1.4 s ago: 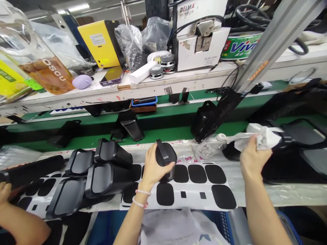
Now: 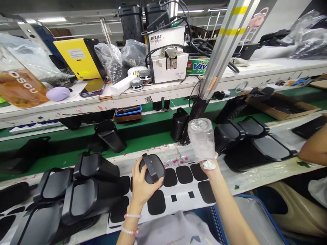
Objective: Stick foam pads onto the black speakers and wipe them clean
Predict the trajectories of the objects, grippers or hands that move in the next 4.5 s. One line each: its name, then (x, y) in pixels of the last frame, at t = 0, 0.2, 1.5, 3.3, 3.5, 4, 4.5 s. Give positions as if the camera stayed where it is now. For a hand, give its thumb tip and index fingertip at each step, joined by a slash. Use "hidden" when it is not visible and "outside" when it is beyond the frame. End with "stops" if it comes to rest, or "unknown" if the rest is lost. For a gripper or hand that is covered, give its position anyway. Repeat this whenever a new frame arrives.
black speaker with handle: (152, 169) (151, 170) (146, 178) (144, 123) (145, 129) stops
black speaker with handle: (180, 125) (180, 125) (180, 125) (180, 125) (164, 126) (163, 159) (161, 183)
white wiping cloth: (209, 163) (217, 152) (148, 156) (149, 132) (163, 116) (222, 134) (215, 163)
clear plastic bottle: (202, 140) (194, 140) (194, 147) stops
left hand: (158, 176)/(150, 163) (158, 176)/(150, 163) (154, 166)/(143, 149) (141, 182)/(140, 176) (149, 181)/(150, 177) (125, 170)/(138, 163) (134, 189)/(113, 159)
right hand: (207, 144)/(203, 147) (217, 140)/(212, 143) (153, 168)/(146, 152) (151, 128)/(148, 123) (165, 115)/(164, 108) (208, 130)/(206, 129) (195, 159)/(186, 157)

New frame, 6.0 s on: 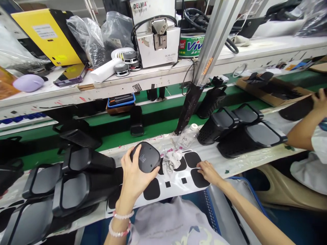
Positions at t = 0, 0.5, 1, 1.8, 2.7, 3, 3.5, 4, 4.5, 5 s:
black foam pad: (199, 178) (205, 182) (198, 164) (130, 166) (132, 164) (133, 163) (132, 162) (132, 162) (135, 161) (133, 163)
left hand: (154, 165)/(141, 146) (153, 163)/(140, 145) (155, 170)/(132, 148) (155, 180)/(124, 150) (155, 179)/(125, 150) (155, 179)/(126, 149) (155, 177)/(126, 148) (154, 176)/(129, 148) (156, 177)/(129, 149) (153, 172)/(129, 149)
right hand: (199, 169)/(197, 169) (214, 184)/(212, 186) (213, 167)/(217, 165) (146, 158)/(155, 153) (147, 157)/(156, 154) (149, 156)/(156, 153) (147, 156)/(155, 153) (147, 155)/(154, 152) (149, 154)/(154, 154) (141, 153)/(139, 142)

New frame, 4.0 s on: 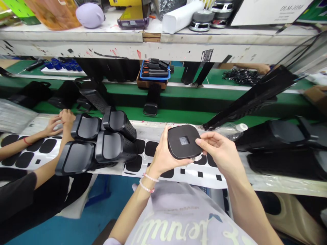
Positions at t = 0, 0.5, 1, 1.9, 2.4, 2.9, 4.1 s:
black speaker with handle: (184, 144) (184, 144) (179, 144) (180, 150) (207, 146) (203, 148) (210, 145)
black foam pad: (184, 141) (184, 142) (179, 142) (175, 148) hidden hidden hidden
left hand: (194, 162)/(172, 125) (192, 163)/(170, 126) (188, 157)/(169, 127) (203, 188)/(162, 124) (149, 137)/(157, 126) (146, 132)/(157, 130) (139, 133)/(147, 122)
right hand: (195, 139)/(199, 139) (194, 138)/(196, 140) (185, 135)/(180, 123) (201, 144)/(186, 144) (268, 139)/(263, 148) unknown

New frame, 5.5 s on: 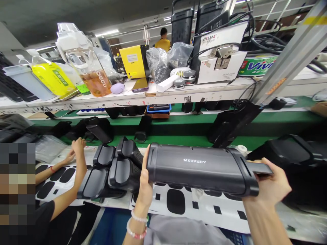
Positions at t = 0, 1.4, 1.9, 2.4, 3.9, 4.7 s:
black speaker with handle: (200, 168) (199, 177) (202, 187) (214, 176) (185, 183) (178, 178)
white wiping cloth: hidden hidden hidden hidden (198, 106) (225, 165)
left hand: (143, 166)/(148, 149) (147, 184)/(142, 159) (134, 180)/(138, 159) (176, 195)/(165, 156) (178, 159)/(166, 139) (181, 163)/(157, 137)
right hand: (262, 161)/(261, 166) (282, 168)/(273, 185) (271, 168)/(265, 170) (248, 144)/(255, 162) (203, 107)/(192, 114) (233, 153)/(226, 158)

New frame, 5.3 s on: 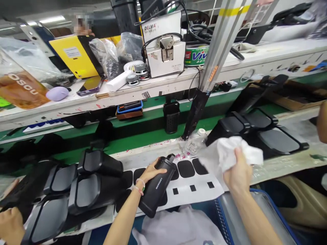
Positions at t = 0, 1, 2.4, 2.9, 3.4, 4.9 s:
black speaker with handle: (157, 185) (160, 172) (156, 176) (155, 176) (155, 177) (149, 182)
white wiping cloth: (229, 156) (183, 173) (206, 130) (216, 157) (206, 167) (165, 158)
clear plastic bottle: (194, 143) (194, 143) (195, 144) (200, 143) (207, 143) (186, 141)
left hand: (166, 169)/(161, 157) (173, 161)/(171, 157) (161, 172)/(155, 162) (163, 177)/(154, 162) stops
right hand: (225, 147)/(224, 142) (194, 173)/(190, 166) (201, 135)/(197, 128) (220, 143)/(215, 143) (206, 147)/(202, 151) (162, 161)/(159, 154)

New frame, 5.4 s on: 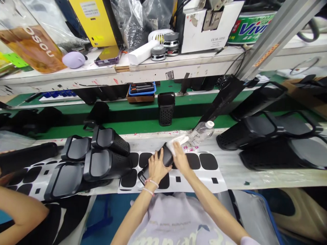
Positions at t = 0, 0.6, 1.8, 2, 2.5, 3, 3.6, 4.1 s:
black speaker with handle: (157, 164) (157, 165) (168, 167) (170, 169) (172, 167) (171, 162) (171, 164) (171, 165)
white wiping cloth: (177, 143) (175, 148) (243, 167) (252, 167) (247, 161) (241, 156) (243, 158) (243, 159)
left hand: (169, 165)/(162, 149) (169, 165)/(162, 148) (176, 168)/(181, 144) (178, 168)/(188, 145) (179, 167)/(188, 144) stops
right hand: (178, 152)/(173, 145) (178, 157)/(171, 144) (230, 159)/(219, 146) (228, 158)/(221, 144) (226, 154)/(222, 137) (221, 150)/(219, 136) (220, 151)/(220, 138) (219, 152)/(219, 141)

